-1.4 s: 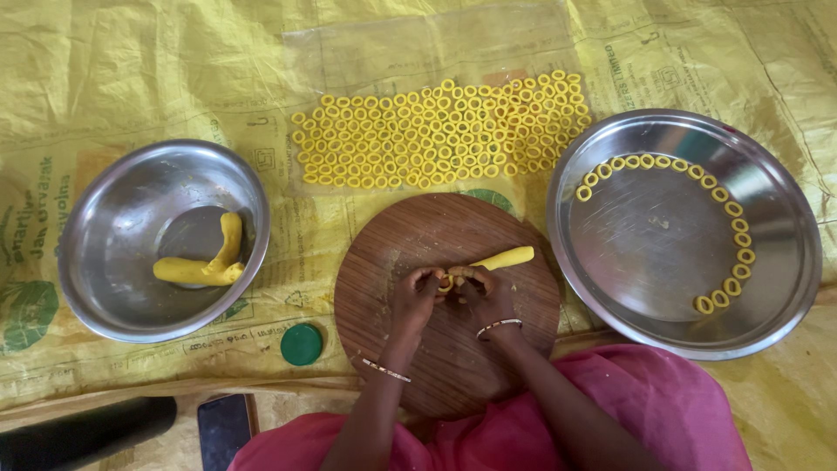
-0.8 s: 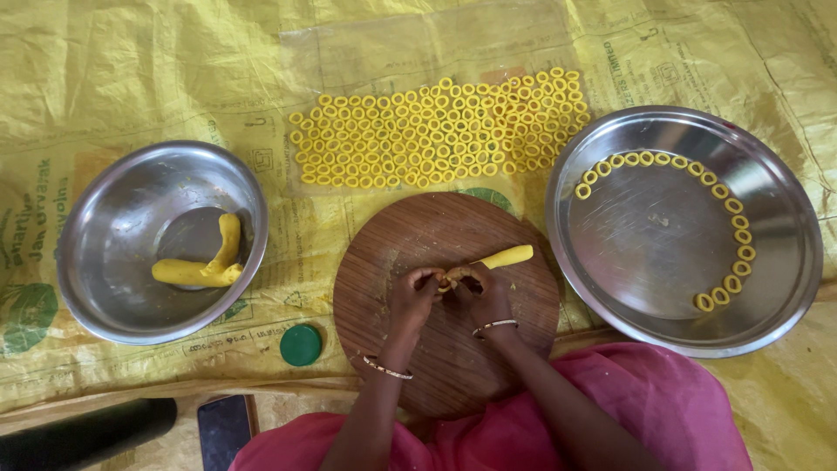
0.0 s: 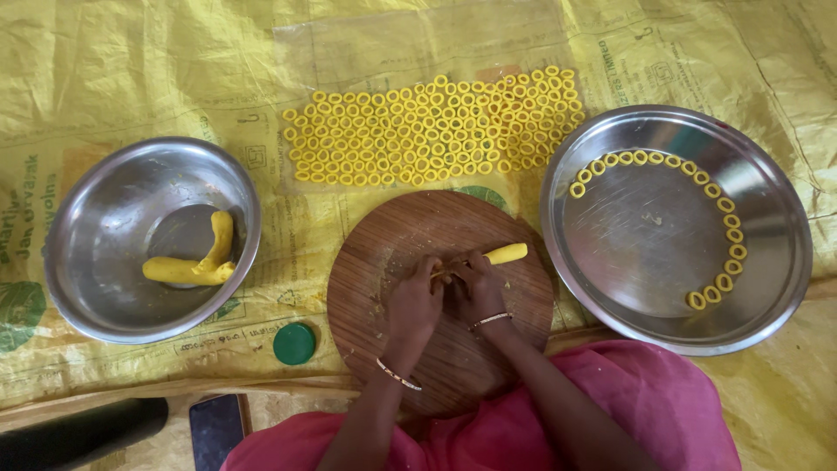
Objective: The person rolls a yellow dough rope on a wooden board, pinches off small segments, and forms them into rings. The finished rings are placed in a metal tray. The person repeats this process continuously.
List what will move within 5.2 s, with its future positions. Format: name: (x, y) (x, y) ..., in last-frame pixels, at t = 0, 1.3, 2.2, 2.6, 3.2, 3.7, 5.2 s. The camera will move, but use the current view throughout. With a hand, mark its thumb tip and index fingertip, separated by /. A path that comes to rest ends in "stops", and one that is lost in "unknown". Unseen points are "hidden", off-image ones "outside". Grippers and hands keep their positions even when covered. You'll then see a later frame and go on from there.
small yellow dough ring: (439, 275) (443, 275) (446, 276) (447, 274) (445, 266) (468, 261) (584, 193)
left hand: (440, 279)/(437, 258) (439, 273)/(440, 268) (438, 269)/(439, 258) (436, 266)/(440, 258) (430, 261)/(437, 253) (435, 269)/(431, 246) (443, 260)/(445, 247)
right hand: (456, 281)/(449, 269) (453, 273)/(453, 256) (457, 269)/(453, 253) (460, 264)/(455, 251) (459, 267)/(450, 264) (456, 264)/(460, 251) (611, 202)/(611, 192)

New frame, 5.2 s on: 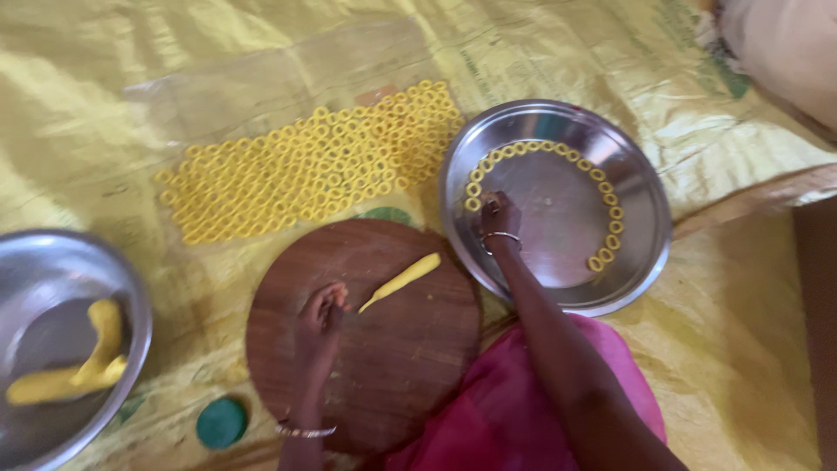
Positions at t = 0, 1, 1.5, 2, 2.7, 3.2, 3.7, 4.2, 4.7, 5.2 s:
tapered yellow dough rope: (407, 277) (366, 304) (355, 276) (361, 284) (376, 299) (371, 294) (367, 274) (377, 268) (373, 279) (375, 265)
left hand: (340, 299)/(340, 285) (249, 333)/(250, 315) (246, 331)/(247, 312) (251, 329)/(251, 309) (253, 323)/(256, 306) (251, 321)/(255, 306) (253, 321)/(241, 300) (255, 319)/(244, 297) stops
right hand: (485, 202)/(483, 193) (344, 356)/(330, 320) (312, 333)/(303, 290) (314, 344)/(310, 298) (349, 364)/(338, 323) (338, 360)/(330, 313) (323, 330)/(316, 283) (330, 319)/(328, 275) (349, 346)/(334, 306) (335, 318)/(327, 276)

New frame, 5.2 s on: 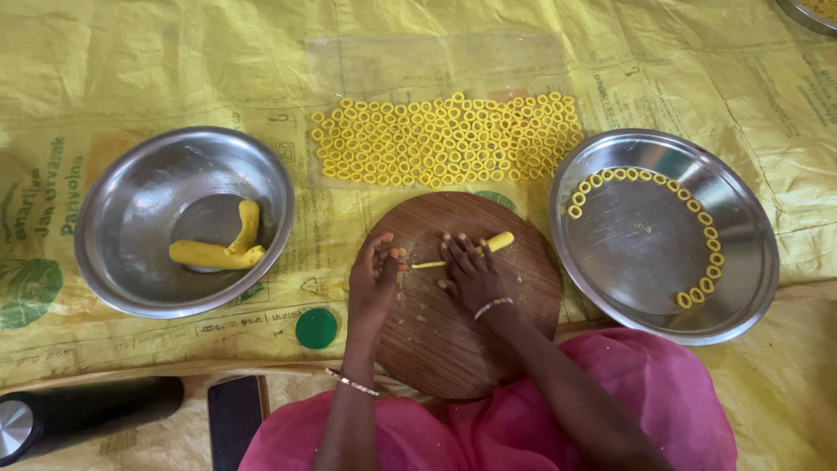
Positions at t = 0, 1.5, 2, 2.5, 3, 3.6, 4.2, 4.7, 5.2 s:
tapered yellow dough rope: (487, 246) (494, 254) (498, 243) (500, 245) (500, 255) stops
left hand: (396, 252)/(391, 236) (399, 254)/(393, 238) (398, 255)/(392, 240) (401, 257)/(395, 242) (401, 256)/(395, 242) (401, 266)/(398, 250) (394, 276)/(391, 256) (421, 268)/(422, 250) (439, 271)/(437, 271)
right hand: (441, 281)/(445, 242) (448, 294)/(458, 252) (443, 273)/(460, 230) (449, 272)/(463, 234) (461, 300)/(465, 260) (460, 297)/(473, 256) (459, 280)/(477, 241) (502, 279)/(492, 260) (454, 285)/(457, 272)

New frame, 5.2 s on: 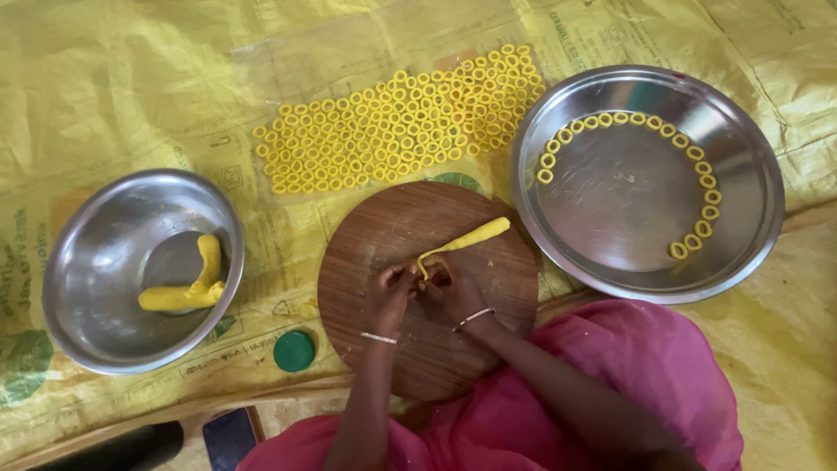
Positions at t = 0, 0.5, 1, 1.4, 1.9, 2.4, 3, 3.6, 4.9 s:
right hand: (422, 283)/(424, 268) (430, 289)/(426, 276) (438, 275)/(440, 260) (437, 274)/(433, 264) (438, 271)/(430, 258) (432, 278)/(428, 265) (428, 274)/(424, 262) (432, 270)/(427, 263) (438, 260)/(428, 257)

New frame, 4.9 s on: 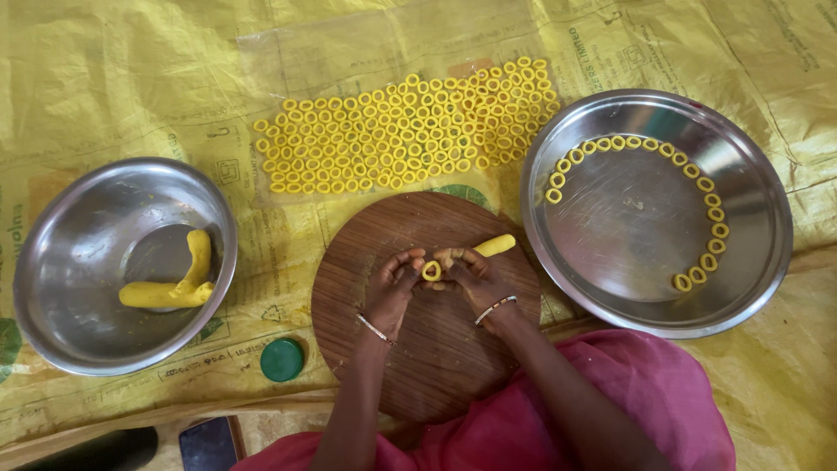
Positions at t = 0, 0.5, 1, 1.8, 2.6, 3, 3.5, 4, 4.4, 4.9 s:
tapered yellow dough rope: (488, 249) (488, 249) (488, 249) (488, 249) (488, 249) (470, 253) (442, 277) (441, 250) (447, 274) (447, 261)
small yellow dough ring: (432, 271) (456, 262) (572, 209) (563, 209) (553, 201) stops
left hand: (419, 261)/(421, 251) (425, 263)/(420, 245) (429, 264)/(426, 246) (428, 266)/(428, 251) (421, 263)/(418, 247) (385, 282)/(385, 264) (339, 280)/(341, 267) (351, 267)/(353, 253) stops
right hand: (447, 262)/(437, 257) (444, 266)/(451, 250) (575, 208)/(580, 204) (579, 206)/(573, 205) (573, 201)/(569, 197) (467, 262)/(461, 239) (425, 291)/(423, 263) (401, 282)/(397, 240) (415, 332)/(413, 285) (411, 306)/(407, 265)

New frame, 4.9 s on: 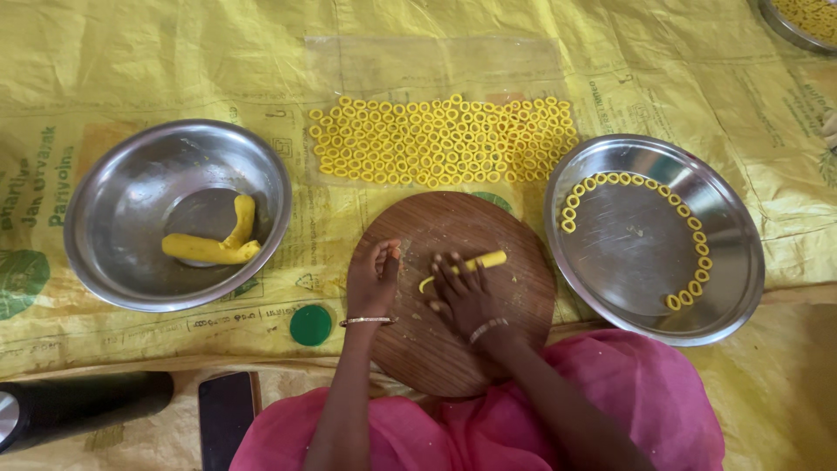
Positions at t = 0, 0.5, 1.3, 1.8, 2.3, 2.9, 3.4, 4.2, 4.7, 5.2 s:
tapered yellow dough rope: (473, 264) (475, 255) (477, 253) (477, 248) (482, 269) (486, 269) (488, 258) (476, 257) stops
left hand: (396, 252)/(396, 242) (396, 252)/(395, 242) (399, 254)/(398, 244) (399, 254)/(400, 244) (401, 253)/(401, 243) (400, 258)/(401, 247) (401, 259)/(401, 248) (418, 274)/(418, 263) (437, 272)/(436, 270) (436, 271)/(432, 273)
right hand: (433, 304)/(434, 265) (433, 283)/(438, 247) (433, 283)/(441, 245) (427, 274)/(438, 234) (453, 306)/(458, 270) (445, 315)/(459, 271) (443, 301)/(456, 258) (492, 283)/(481, 262) (441, 294)/(447, 276) (451, 293)/(446, 280)

